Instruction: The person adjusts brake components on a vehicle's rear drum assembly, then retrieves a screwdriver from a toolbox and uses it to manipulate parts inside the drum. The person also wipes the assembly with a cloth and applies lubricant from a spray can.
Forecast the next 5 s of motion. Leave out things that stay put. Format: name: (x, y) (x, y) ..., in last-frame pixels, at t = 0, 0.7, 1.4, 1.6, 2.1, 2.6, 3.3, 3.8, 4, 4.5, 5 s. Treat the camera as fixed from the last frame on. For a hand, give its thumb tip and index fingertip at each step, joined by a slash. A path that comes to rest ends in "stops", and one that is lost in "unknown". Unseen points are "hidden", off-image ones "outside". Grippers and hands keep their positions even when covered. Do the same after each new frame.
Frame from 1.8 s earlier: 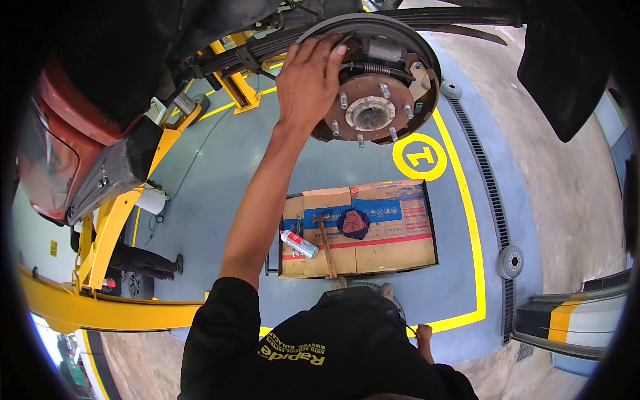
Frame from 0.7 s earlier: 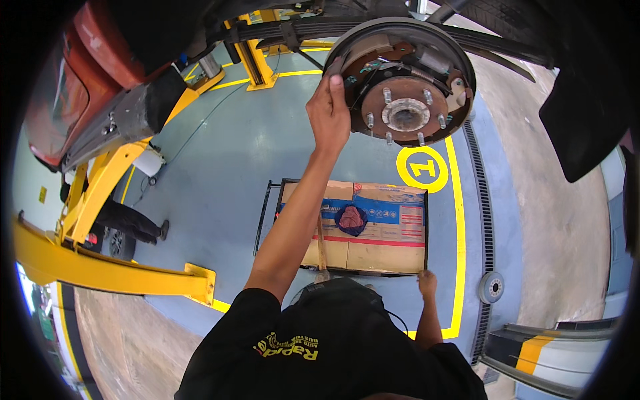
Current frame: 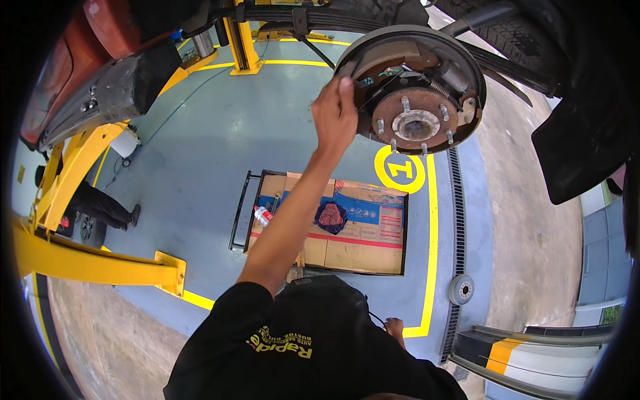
dark gray sandpaper sheet: (346, 71) (338, 111) (340, 97) (385, 56) (376, 58) (396, 47) (345, 68) (378, 46) (337, 75) (336, 83) (339, 88)
left hand: (343, 82)/(347, 86) (337, 113)/(351, 115) (341, 104)/(348, 94) (387, 69)/(386, 53) (377, 72)/(380, 58) (399, 61)/(400, 47) (350, 74)/(348, 77) (381, 57)/(376, 56) (341, 81)/(347, 74) (338, 93)/(344, 106) (341, 99)/(352, 101)
right hand: (384, 321)/(384, 322) (388, 300)/(385, 302) (386, 320)/(385, 320) (378, 303)/(375, 304) (383, 302)/(382, 304) (374, 305)/(371, 306) (384, 291)/(381, 292) (382, 306)/(379, 308) stops

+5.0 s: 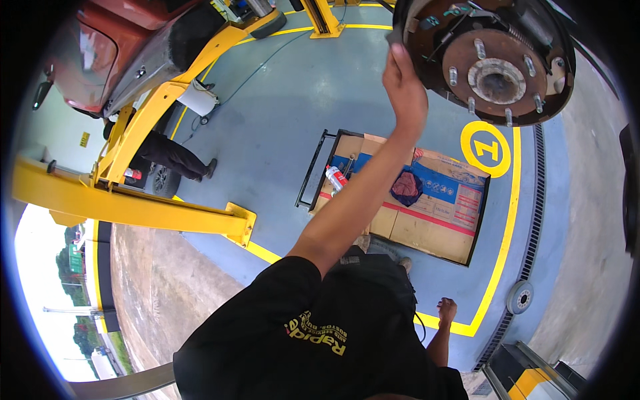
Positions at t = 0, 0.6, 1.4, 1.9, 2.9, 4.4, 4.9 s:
dark gray sandpaper sheet: (395, 37) (407, 16) outside outside outside (401, 29) outside
left hand: (396, 48)/(415, 54) (418, 3)/(425, 18) outside/(418, 2) outside outside (400, 35)/(412, 26) outside
right hand: (444, 298)/(442, 298) (428, 310)/(425, 309) (444, 301)/(441, 301) (449, 297)/(445, 298) (443, 298)/(441, 298) (433, 321)/(434, 319) (424, 316)/(422, 316)

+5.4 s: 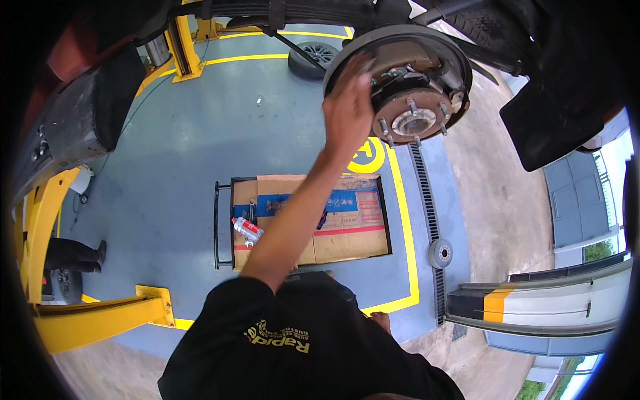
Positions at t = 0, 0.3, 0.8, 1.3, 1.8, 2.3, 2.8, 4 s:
dark gray sandpaper sheet: (364, 60) (353, 82) (338, 113) (330, 99) (319, 133) (402, 177) (455, 118) (453, 104)
left hand: (365, 77)/(362, 58) (365, 87)/(360, 63) (345, 120)/(340, 101) (328, 109)/(343, 113) (294, 144)/(306, 135) (388, 189)/(389, 176) (459, 112)/(468, 97) (441, 118)/(431, 105)
right hand: (372, 312)/(369, 313) (378, 303)/(376, 304) (366, 316)/(365, 317) (377, 295)/(375, 297) (383, 242)/(381, 244) (427, 189)/(420, 178) (453, 122)/(454, 115) (457, 109)/(449, 100)

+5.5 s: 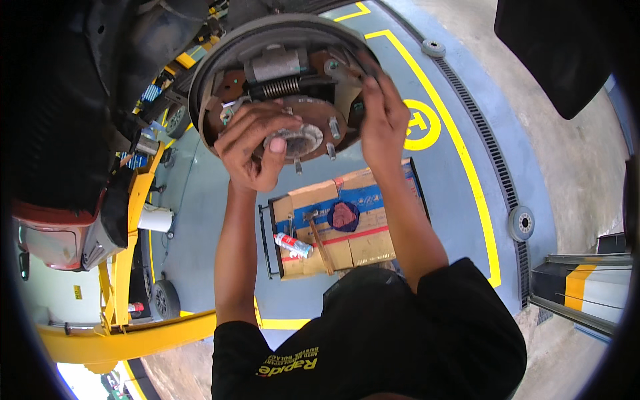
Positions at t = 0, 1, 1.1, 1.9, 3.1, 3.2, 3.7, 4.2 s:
dark gray sandpaper sheet: (366, 66) (380, 119) (379, 112) (391, 103) (364, 142) (335, 161) (364, 73) (381, 94)
left hand: (285, 133)/(293, 118) (279, 128)/(285, 116) (278, 129)/(285, 116) (280, 125)/(289, 112) (281, 124)/(290, 114) (281, 124)/(293, 113) (273, 129)/(281, 116) (274, 129)/(283, 116)
right hand: (362, 80)/(357, 62) (377, 110)/(379, 87) (378, 112)/(379, 91) (397, 109)/(380, 109) (371, 145)/(356, 149) (360, 149)/(346, 150) (374, 86)/(364, 75) (381, 93)/(370, 76)

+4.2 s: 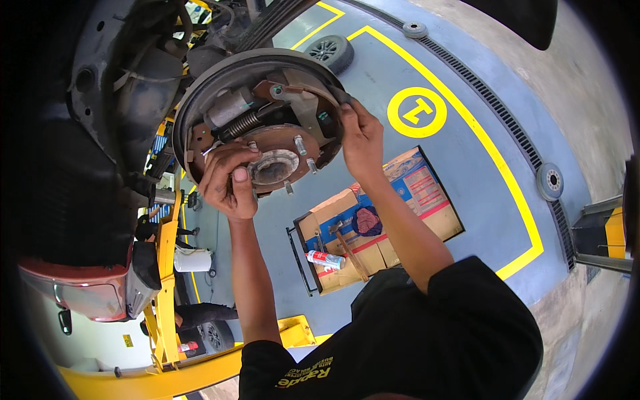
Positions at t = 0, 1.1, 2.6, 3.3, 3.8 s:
dark gray sandpaper sheet: (341, 98) (285, 75) (343, 153) (336, 163) (302, 67)
right hand: (339, 98)/(326, 85) (298, 84)/(292, 82) (351, 142)/(346, 146) (353, 147)/(341, 144) (310, 79)/(306, 75)

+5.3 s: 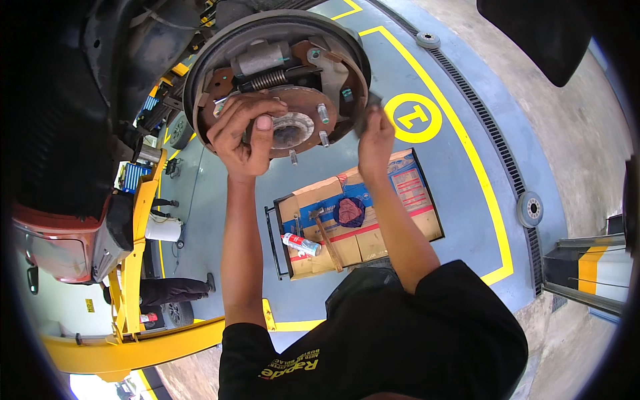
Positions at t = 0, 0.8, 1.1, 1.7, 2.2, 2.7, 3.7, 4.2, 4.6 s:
dark gray sandpaper sheet: (367, 114) (320, 47) (364, 67) (357, 153) (395, 214) hidden hidden hidden hidden
left hand: (269, 114)/(276, 106) (261, 122)/(268, 113) (264, 117)/(271, 109) (245, 121)/(251, 106) (240, 217)/(231, 206) (360, 388)/(365, 390) (188, 378)/(184, 373) (188, 383)/(184, 379) (188, 399)/(187, 398)
right hand: (375, 101)/(361, 101) (342, 61)/(332, 58) (361, 67)/(351, 77) (367, 146)/(365, 146) (385, 216)/(389, 208) (347, 253)/(346, 244) (257, 289)/(258, 284) (230, 354)/(231, 352) (236, 338)/(239, 337)

